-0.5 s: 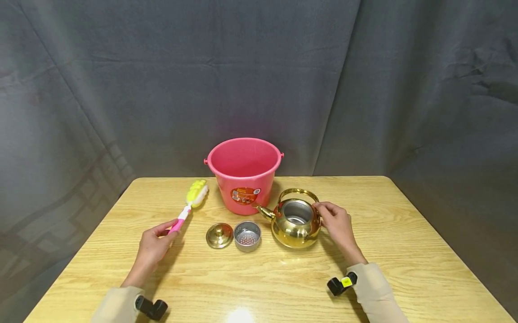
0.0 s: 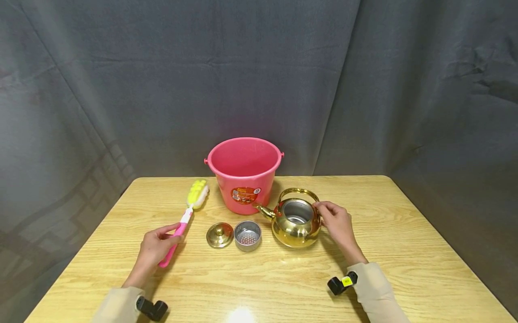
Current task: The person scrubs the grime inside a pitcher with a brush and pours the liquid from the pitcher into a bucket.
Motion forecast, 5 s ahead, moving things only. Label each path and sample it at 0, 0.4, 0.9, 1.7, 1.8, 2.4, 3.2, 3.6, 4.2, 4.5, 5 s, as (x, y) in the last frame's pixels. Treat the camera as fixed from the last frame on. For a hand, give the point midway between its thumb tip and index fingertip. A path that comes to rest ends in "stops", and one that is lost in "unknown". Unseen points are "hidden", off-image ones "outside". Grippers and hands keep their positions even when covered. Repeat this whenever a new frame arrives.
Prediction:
left hand: (180, 233) (181, 235) (183, 237) (184, 238) (184, 238) (184, 241) (193, 225) (249, 207) (276, 198) (276, 195) (281, 198)

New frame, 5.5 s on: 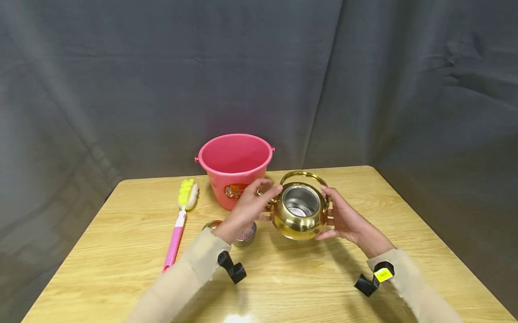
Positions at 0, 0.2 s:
gold metal teapot pitcher: (299, 209) (295, 199)
left hand: (281, 184) (274, 173)
right hand: (326, 191) (322, 180)

